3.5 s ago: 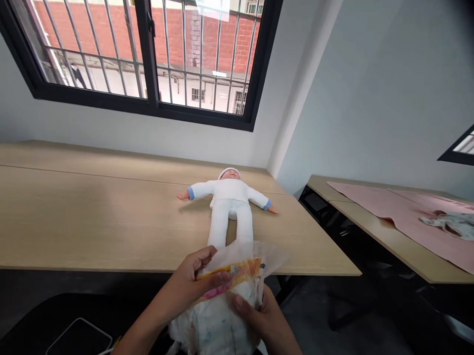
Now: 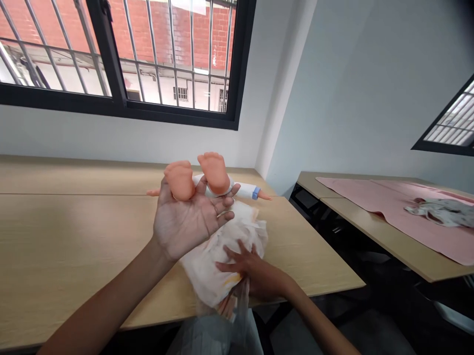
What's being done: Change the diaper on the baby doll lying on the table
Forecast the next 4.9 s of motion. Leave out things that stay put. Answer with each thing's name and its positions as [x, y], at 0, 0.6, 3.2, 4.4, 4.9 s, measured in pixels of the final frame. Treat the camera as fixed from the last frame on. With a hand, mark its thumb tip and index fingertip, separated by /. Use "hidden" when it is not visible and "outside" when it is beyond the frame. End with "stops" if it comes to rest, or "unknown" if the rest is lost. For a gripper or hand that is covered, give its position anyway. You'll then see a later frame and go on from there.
baby doll in white outfit: [208, 191] [203, 192] [214, 215] stops
white diaper with colorful waistband: [224, 254] [209, 275] [213, 251] stops
left hand: [182, 170]/[218, 172] [175, 169]/[214, 170] [222, 226]/[228, 216] [203, 207]/[210, 204] unknown
right hand: [237, 294]/[217, 264] [235, 238]/[234, 228] [223, 219]/[219, 218] unknown

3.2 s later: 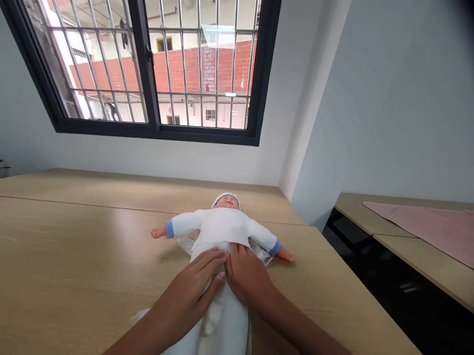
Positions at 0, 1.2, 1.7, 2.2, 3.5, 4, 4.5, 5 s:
left hand: [222, 272]/[233, 255] [210, 235]/[219, 230] unknown

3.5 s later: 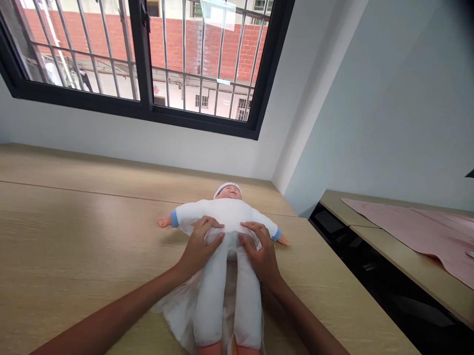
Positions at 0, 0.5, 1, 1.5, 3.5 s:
white diaper with colorful waistband: [229, 286] [229, 286] [229, 286] [229, 286] [242, 236]
left hand: [222, 232]/[224, 230] [221, 230]/[220, 234] [229, 233]/[231, 234] [232, 272]/[233, 280] [220, 230]/[216, 243]
right hand: [244, 236]/[241, 228] [246, 236]/[243, 234] [237, 234]/[233, 232] [239, 263]/[235, 266] [261, 232]/[255, 236]

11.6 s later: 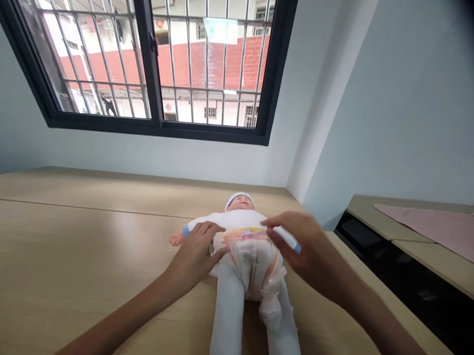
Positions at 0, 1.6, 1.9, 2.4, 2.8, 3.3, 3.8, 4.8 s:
white diaper with colorful waistband: [250, 261] [244, 258] [244, 259] [243, 254] [244, 255] [245, 253] [241, 251] [240, 252]
left hand: [226, 247]/[227, 235] [279, 263]/[273, 266] [280, 265]/[275, 268] [314, 341]/[293, 319] unknown
right hand: [268, 233]/[261, 230] [276, 251]/[279, 259] [285, 278]/[276, 263] [288, 273]/[278, 252] [293, 260]/[283, 244] [303, 269]/[288, 247] [293, 259]/[285, 244] [289, 264]/[282, 251]

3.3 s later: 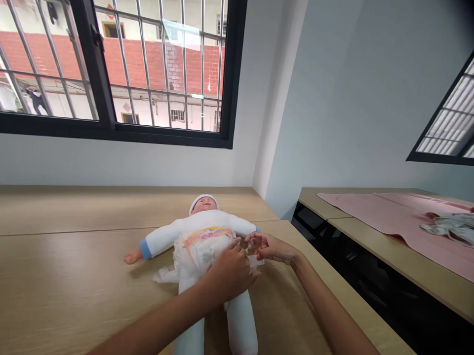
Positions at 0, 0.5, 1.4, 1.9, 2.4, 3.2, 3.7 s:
right hand: [258, 259]/[247, 242] [251, 252]/[245, 240] [249, 257]/[243, 248] [251, 259]/[243, 248] [254, 260]/[246, 248] [255, 238]/[257, 228] [239, 224]/[244, 219]

